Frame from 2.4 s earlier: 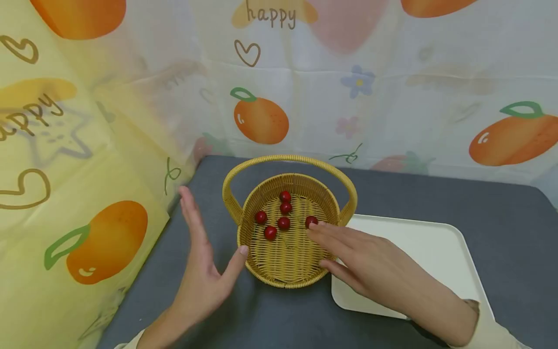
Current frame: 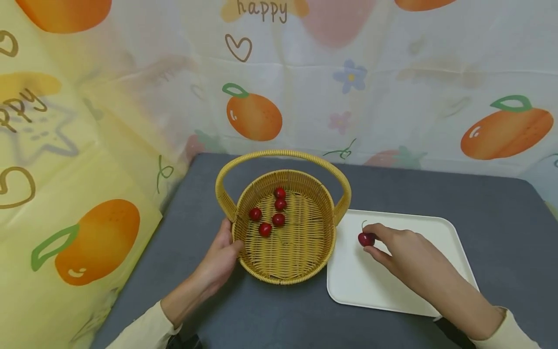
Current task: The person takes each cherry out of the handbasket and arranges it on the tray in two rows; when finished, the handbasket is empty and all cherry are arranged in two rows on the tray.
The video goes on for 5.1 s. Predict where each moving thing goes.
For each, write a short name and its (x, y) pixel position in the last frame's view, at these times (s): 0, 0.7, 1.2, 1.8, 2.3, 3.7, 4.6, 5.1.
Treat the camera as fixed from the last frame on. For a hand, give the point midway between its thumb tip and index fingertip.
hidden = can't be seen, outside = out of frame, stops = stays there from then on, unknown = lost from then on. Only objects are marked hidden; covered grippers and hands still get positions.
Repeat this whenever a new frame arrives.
red cherry: (366, 238) (351, 230) stops
red cherry: (278, 220) (278, 220) (278, 220) (278, 220) (278, 220) hidden (310, 241) (378, 241)
right hand: (358, 245) (347, 236) (347, 233) (339, 231) (279, 222) (266, 214) (306, 248) (373, 247)

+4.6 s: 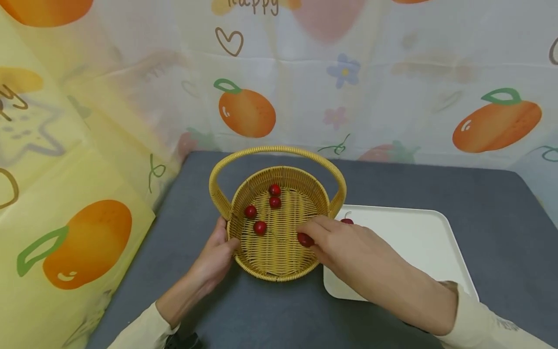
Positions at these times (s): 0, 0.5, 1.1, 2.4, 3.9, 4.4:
red cherry: (305, 238) (374, 237) (379, 230) (372, 225) stops
right hand: (301, 246) (368, 243) (374, 233) (367, 228) (264, 207) (261, 201)

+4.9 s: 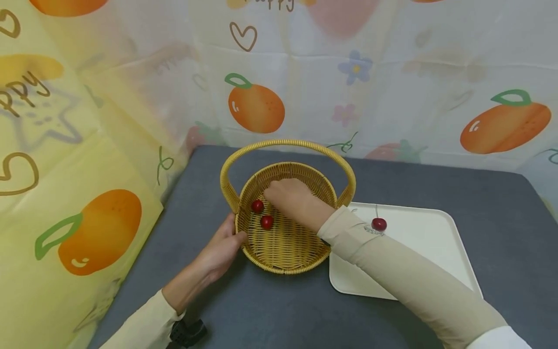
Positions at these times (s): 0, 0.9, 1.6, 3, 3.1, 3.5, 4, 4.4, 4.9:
red cherry: hidden hidden (337, 238) (411, 226) (410, 227) (404, 226) stops
right hand: (274, 203) (274, 202) (335, 244) (403, 232) stops

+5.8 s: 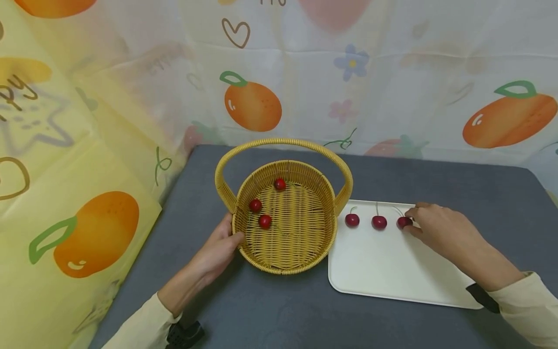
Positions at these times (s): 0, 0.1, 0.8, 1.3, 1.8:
right hand: (401, 228) (402, 226) (358, 230) (282, 217) (257, 209)

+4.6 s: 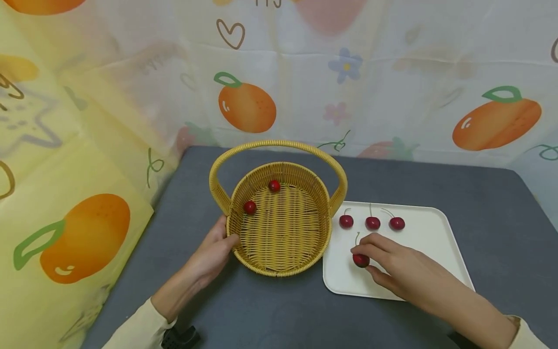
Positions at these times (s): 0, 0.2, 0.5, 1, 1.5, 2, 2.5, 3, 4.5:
red cherry: (361, 259) (355, 257) (352, 256) (348, 256) (348, 256) (346, 255) (346, 255) hidden hidden
right hand: (355, 264) (349, 262) (346, 260) (343, 259) (343, 258) (340, 255) (319, 248) (258, 216) (246, 209)

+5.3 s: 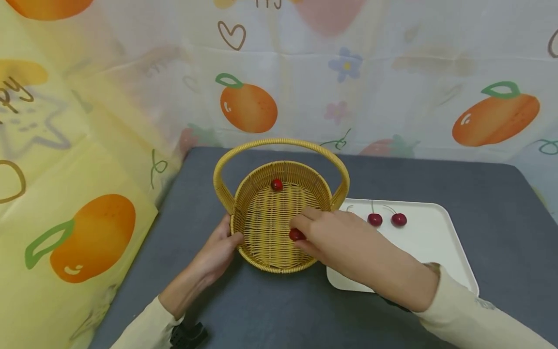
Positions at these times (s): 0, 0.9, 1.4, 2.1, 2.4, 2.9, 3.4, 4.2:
red cherry: (296, 234) (386, 251) (383, 252) (381, 252) (381, 253) (384, 250) hidden hidden
right hand: (293, 240) (377, 256) (374, 255) (372, 253) (373, 253) (364, 246) (289, 212) (267, 179)

